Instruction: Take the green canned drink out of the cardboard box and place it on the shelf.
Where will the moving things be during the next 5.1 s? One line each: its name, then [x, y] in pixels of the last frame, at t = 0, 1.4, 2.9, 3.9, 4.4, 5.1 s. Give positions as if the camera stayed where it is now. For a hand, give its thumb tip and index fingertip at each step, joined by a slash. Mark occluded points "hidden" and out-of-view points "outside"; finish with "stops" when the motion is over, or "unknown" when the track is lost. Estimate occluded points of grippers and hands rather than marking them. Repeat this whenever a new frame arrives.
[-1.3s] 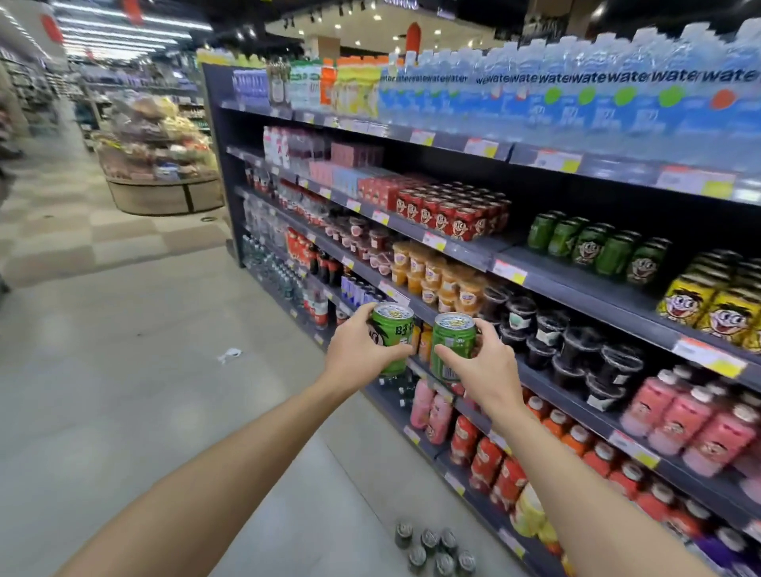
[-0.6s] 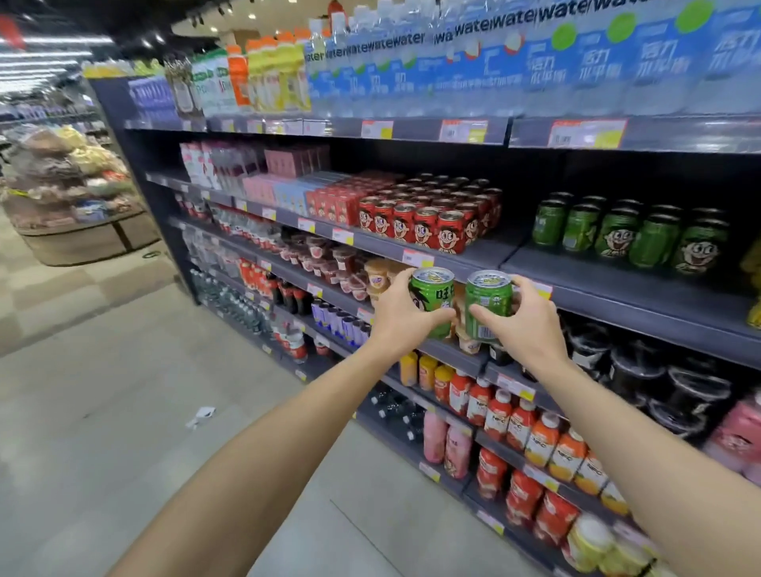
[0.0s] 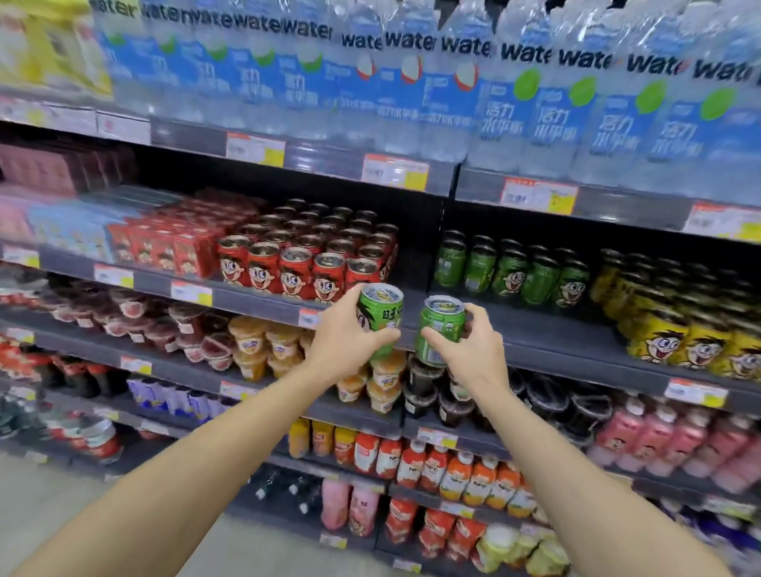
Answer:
green drink can: [380, 315] [457, 282] [451, 279] [450, 269] stops
green drink can: [440, 330] [504, 293] [492, 303] stops
left hand: [396, 330]/[378, 289] [471, 293]/[453, 260] [461, 293]/[436, 272] [460, 283]/[437, 270] [461, 306]/[442, 301] [455, 314]/[442, 304]
right hand: [423, 327]/[456, 305] [490, 288]/[521, 276] [475, 306]/[507, 290] [476, 306]/[507, 289] [475, 306]/[504, 292] [481, 301]/[507, 289]

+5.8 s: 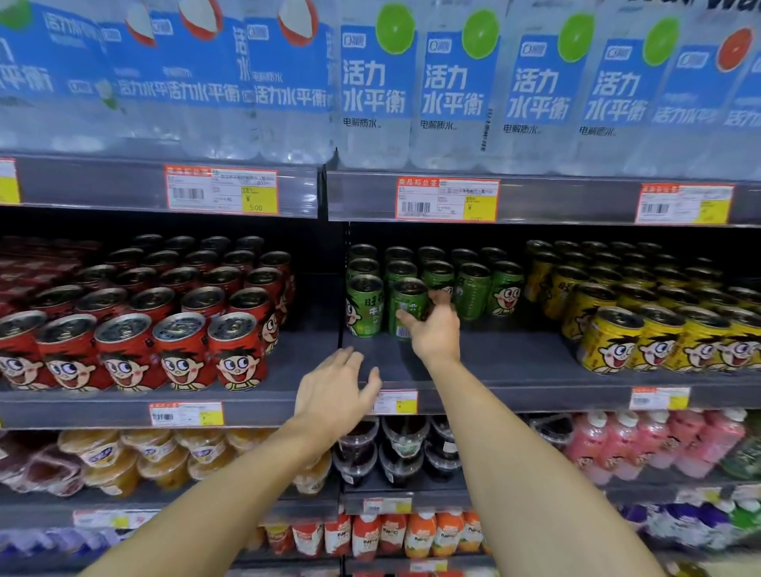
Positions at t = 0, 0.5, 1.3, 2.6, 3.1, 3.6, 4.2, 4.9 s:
left hand: [373, 365]/[362, 349] [372, 367]/[361, 361] [380, 368]/[362, 360] outside outside outside outside outside
right hand: [399, 311]/[426, 297] [395, 305]/[421, 294] [391, 365]/[412, 355] outside outside outside outside outside

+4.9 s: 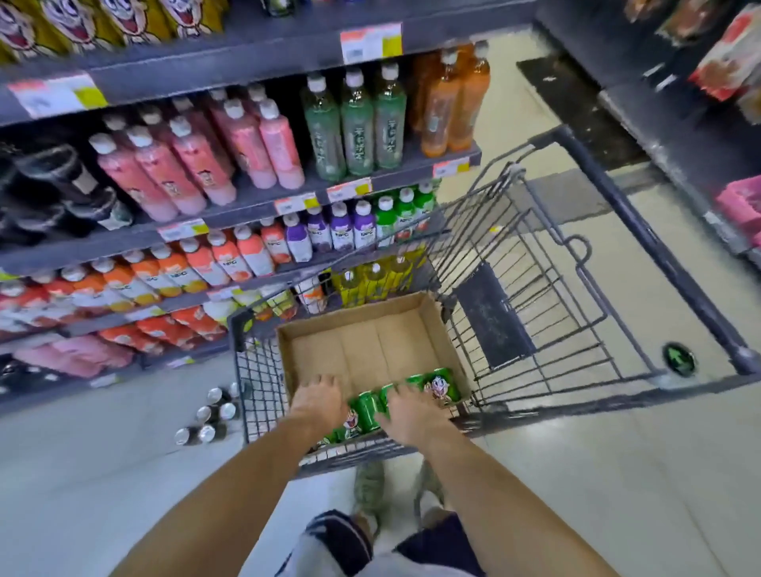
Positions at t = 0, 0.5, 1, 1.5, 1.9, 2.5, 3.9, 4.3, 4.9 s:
green drink can: [326, 437] [326, 437] [326, 437] [317, 422] [323, 427] [316, 395] outside outside outside
green drink can: [348, 422] [348, 422] [348, 422] [340, 415] [344, 415] [346, 379] outside outside outside
left hand: [347, 399]/[336, 382] [341, 405]/[325, 394] [330, 412]/[315, 408] [327, 416]/[299, 414] [326, 421]/[308, 420] [331, 393]/[302, 388] outside outside outside
right hand: [376, 414]/[393, 393] [383, 414]/[387, 400] [364, 423]/[370, 413] [340, 421]/[349, 414] [330, 421]/[347, 407] [336, 391]/[344, 372] outside outside outside

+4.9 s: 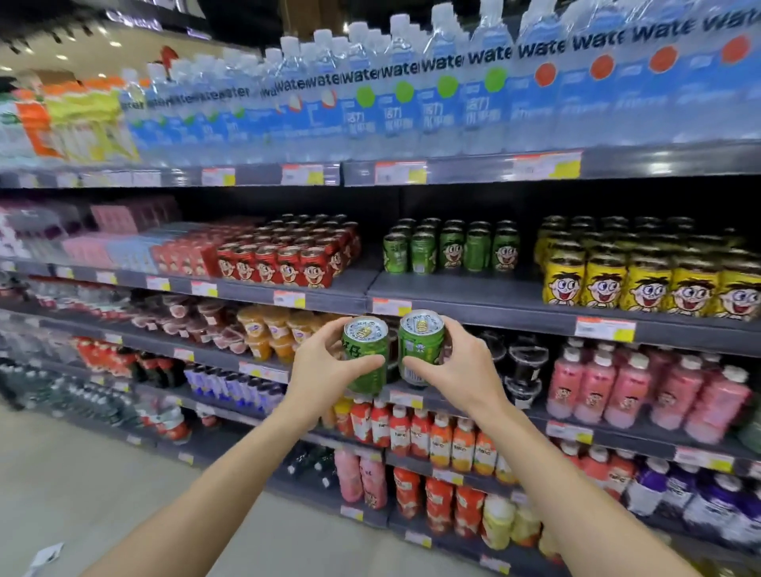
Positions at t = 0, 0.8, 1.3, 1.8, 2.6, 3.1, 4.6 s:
green drink can: [365, 355] [397, 276] [426, 271] [436, 273] [437, 273] [442, 264] [448, 255]
green drink can: [421, 347] [436, 272] [460, 270] [473, 273] stops
left hand: [383, 358]/[361, 320] [402, 276]/[394, 253] [432, 266]/[423, 252] [442, 273]/[429, 254] [444, 274]/[419, 253] [448, 269]/[428, 260] [451, 270]/[432, 267]
right hand: [406, 359]/[423, 316] [420, 274]/[448, 254] [443, 273]/[475, 259] [456, 276]/[486, 262] [459, 282]/[483, 264] stops

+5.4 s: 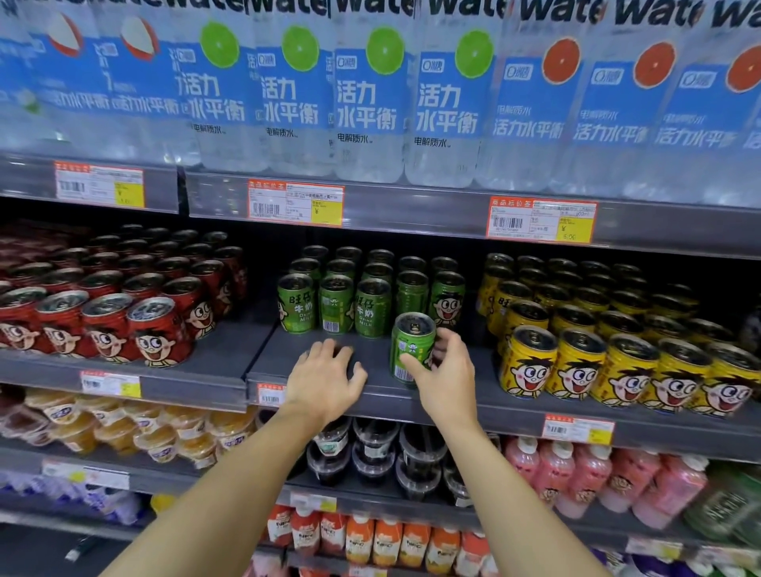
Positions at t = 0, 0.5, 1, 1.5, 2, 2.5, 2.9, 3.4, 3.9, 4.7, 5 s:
green drink can: [413, 346] [413, 316] stops
left hand: [358, 361]/[347, 350] [358, 362]/[347, 345] [360, 363]/[347, 344] [362, 361]/[348, 345] [368, 361]/[348, 351] [375, 428]/[361, 372] [372, 565]/[381, 499] outside outside outside outside
right hand: [403, 356]/[432, 332] [404, 324]/[427, 311] [403, 318]/[428, 301] [391, 342]/[422, 333] [377, 374]/[409, 359] [400, 419]/[420, 375] outside/[459, 555] outside outside unknown

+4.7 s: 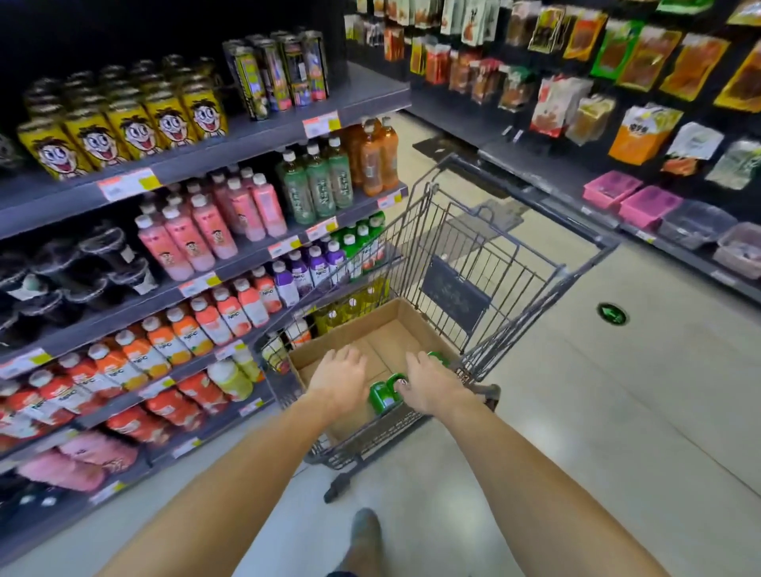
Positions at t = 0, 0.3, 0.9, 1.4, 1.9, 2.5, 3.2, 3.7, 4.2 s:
green drink can: [382, 397] [382, 397] [382, 397] [382, 397] [382, 398] [365, 344] [192, 339] outside outside
green drink can: [397, 387] [397, 387] [397, 387] [397, 387] [396, 384] [391, 323] [245, 277] [63, 370] outside
left hand: [364, 378]/[362, 348] [378, 363]/[375, 351] [377, 382]/[368, 378] [386, 388]/[377, 399] [388, 393]/[371, 400] [381, 344]/[356, 341] [215, 332]/[161, 333] outside outside
right hand: [395, 379]/[410, 361] [407, 359]/[420, 348] [405, 380]/[403, 367] [394, 391]/[403, 386] [393, 395]/[402, 383] [390, 336]/[390, 319] [250, 293]/[230, 253] [77, 403]/[44, 344] outside

